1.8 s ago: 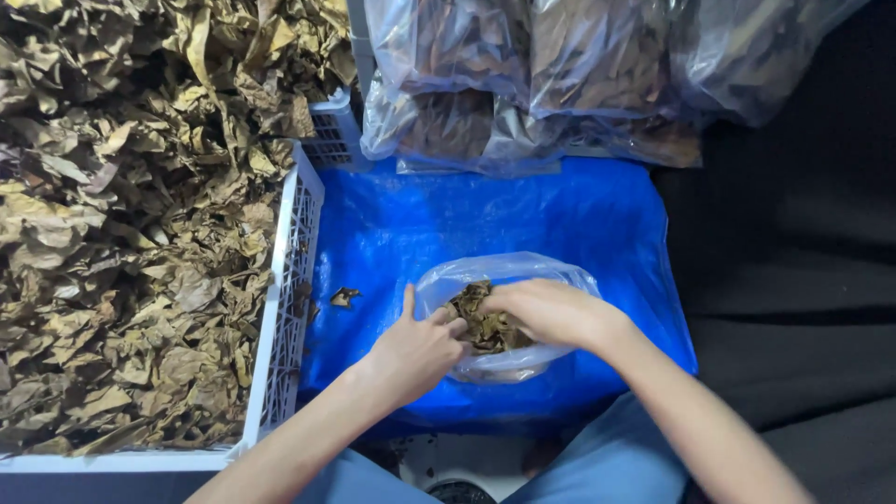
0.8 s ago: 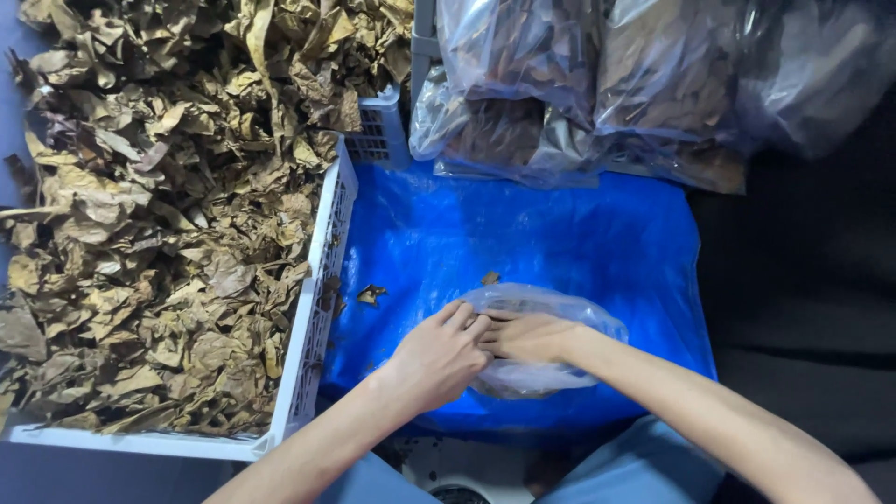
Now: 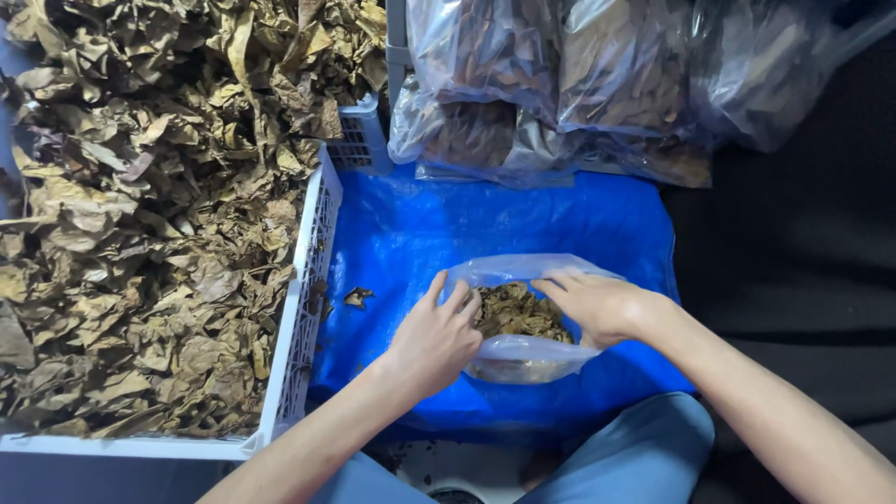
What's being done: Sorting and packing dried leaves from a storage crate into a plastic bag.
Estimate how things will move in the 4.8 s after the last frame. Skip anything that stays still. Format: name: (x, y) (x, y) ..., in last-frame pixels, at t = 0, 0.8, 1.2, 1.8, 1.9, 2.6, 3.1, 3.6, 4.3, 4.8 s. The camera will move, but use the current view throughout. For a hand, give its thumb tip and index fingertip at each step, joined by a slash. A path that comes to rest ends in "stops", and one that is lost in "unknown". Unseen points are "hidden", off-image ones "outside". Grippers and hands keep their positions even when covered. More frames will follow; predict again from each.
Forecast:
handful of dried leaves: hidden hidden hidden hidden hidden (286, 229) (321, 212) (379, 229) (415, 255) (388, 294)
left hand: (459, 342)/(456, 332) (258, 341)/(222, 288) (265, 348)/(216, 292) (264, 343)/(221, 290) (262, 342)/(212, 284) (257, 340)/(201, 273) (300, 285)/(230, 233) (365, 262)/(366, 237) (384, 322)/(392, 280) (358, 259)/(411, 238)
right hand: (586, 346)/(540, 283) (287, 308)/(272, 281) (278, 317)/(241, 279) (263, 287)/(229, 271) (267, 290)/(237, 273) (271, 236)/(270, 229) (324, 201)/(321, 199) (386, 222)/(378, 213) (425, 255)/(412, 240) (413, 309)/(369, 277)

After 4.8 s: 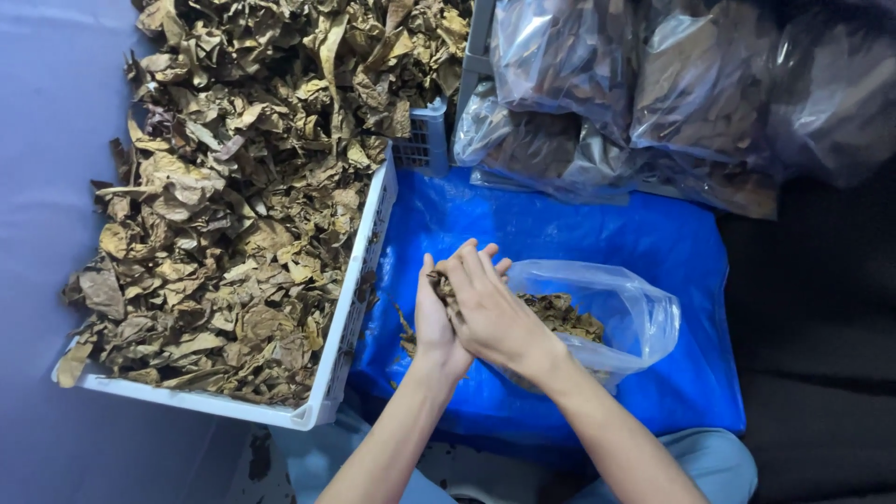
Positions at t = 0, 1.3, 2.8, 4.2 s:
open clear plastic bag: (581, 325) (581, 325) (573, 342) (577, 331)
handful of dried leaves: (451, 287) (628, 300) hidden hidden
left hand: (427, 250)/(475, 238) (616, 243)/(622, 277) (597, 358)/(629, 351) (517, 314)/(513, 264)
right hand: (474, 304)/(436, 268) (641, 258)/(624, 243) (693, 337)/(682, 318) (571, 342)/(524, 328)

